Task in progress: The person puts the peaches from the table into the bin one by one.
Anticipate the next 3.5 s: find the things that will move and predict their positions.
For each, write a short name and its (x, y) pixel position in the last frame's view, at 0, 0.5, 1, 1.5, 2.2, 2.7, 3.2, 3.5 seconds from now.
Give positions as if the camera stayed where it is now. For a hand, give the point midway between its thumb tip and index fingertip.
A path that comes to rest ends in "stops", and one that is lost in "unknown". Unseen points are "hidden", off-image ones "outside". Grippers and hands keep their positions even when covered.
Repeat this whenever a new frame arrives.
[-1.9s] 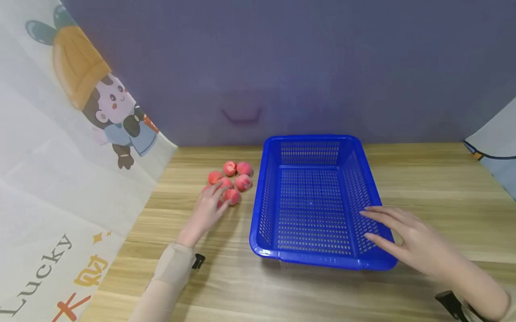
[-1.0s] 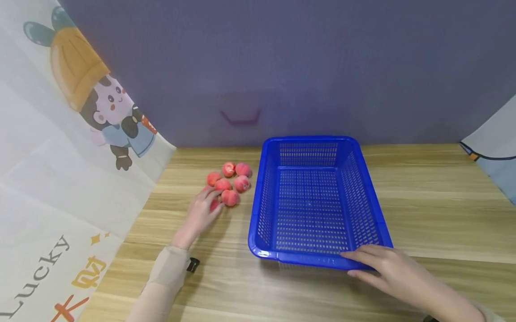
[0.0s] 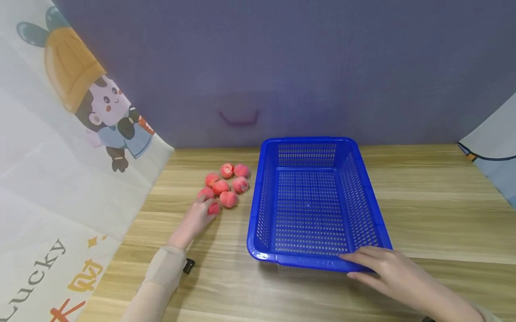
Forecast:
pink peach: (213, 208) (214, 209) (219, 202) (230, 188) (262, 164) (291, 155) (323, 140) (331, 149)
left hand: (218, 209) (218, 209) (225, 204) (235, 189) (267, 165) (298, 156) (330, 141) (340, 149)

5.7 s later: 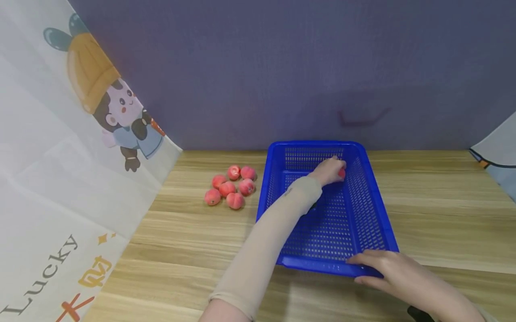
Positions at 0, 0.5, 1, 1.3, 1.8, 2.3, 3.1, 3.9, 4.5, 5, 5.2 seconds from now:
left hand: (349, 174) (348, 173) (346, 168) (343, 165) (340, 171) (335, 179) (303, 173) (276, 165) (260, 181) (252, 190) (251, 192)

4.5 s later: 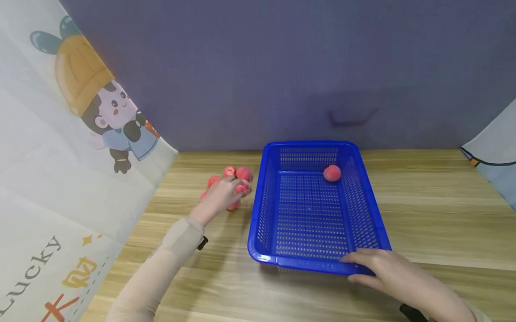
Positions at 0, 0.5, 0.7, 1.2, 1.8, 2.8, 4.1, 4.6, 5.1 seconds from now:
pink peach: (233, 206) (233, 206) (234, 200) (234, 201) (234, 201) (238, 182) (284, 160) (310, 162) (327, 165)
left hand: (246, 188) (239, 196) (238, 199) (238, 203) (237, 204) (245, 185) (292, 163) (318, 166) (335, 168)

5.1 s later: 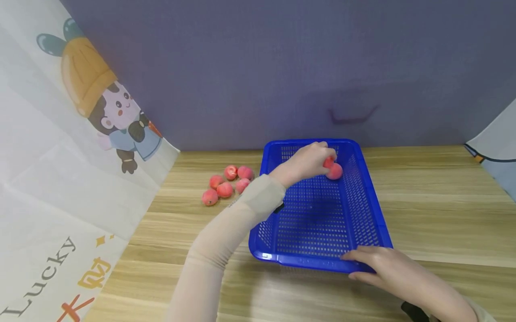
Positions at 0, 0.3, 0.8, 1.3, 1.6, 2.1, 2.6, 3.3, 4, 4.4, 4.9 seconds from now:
pink peach: (328, 163) (339, 167) (344, 176) (343, 182) (342, 185) (341, 188) stops
left hand: (335, 166) (346, 170) (351, 180) (351, 186) (349, 190) (348, 193) (350, 197) (351, 196) (352, 191) stops

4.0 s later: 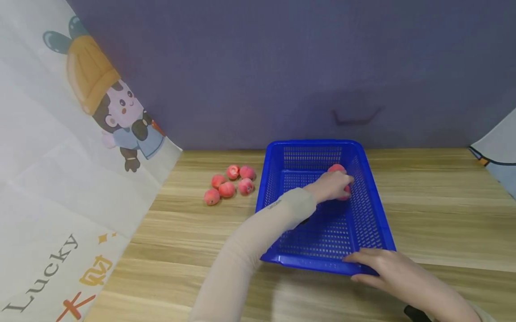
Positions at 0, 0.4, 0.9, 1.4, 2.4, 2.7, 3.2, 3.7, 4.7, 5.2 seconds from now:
left hand: (354, 192) (355, 190) (352, 190) (337, 185) (282, 166) (257, 163) (232, 170) (221, 181) (217, 190) (218, 192)

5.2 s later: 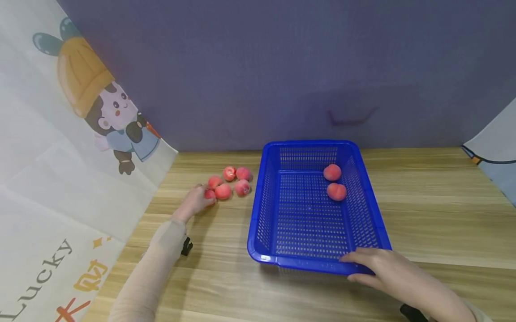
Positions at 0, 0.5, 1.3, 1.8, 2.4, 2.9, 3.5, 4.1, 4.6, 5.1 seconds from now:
pink peach: (210, 197) (208, 195) (209, 180) (224, 172) (248, 161) (270, 160) (296, 162) (328, 173) (342, 186) (347, 198)
left hand: (213, 194) (213, 194) (215, 180) (230, 172) (254, 161) (278, 160) (305, 164) (336, 176) (350, 189) (354, 203)

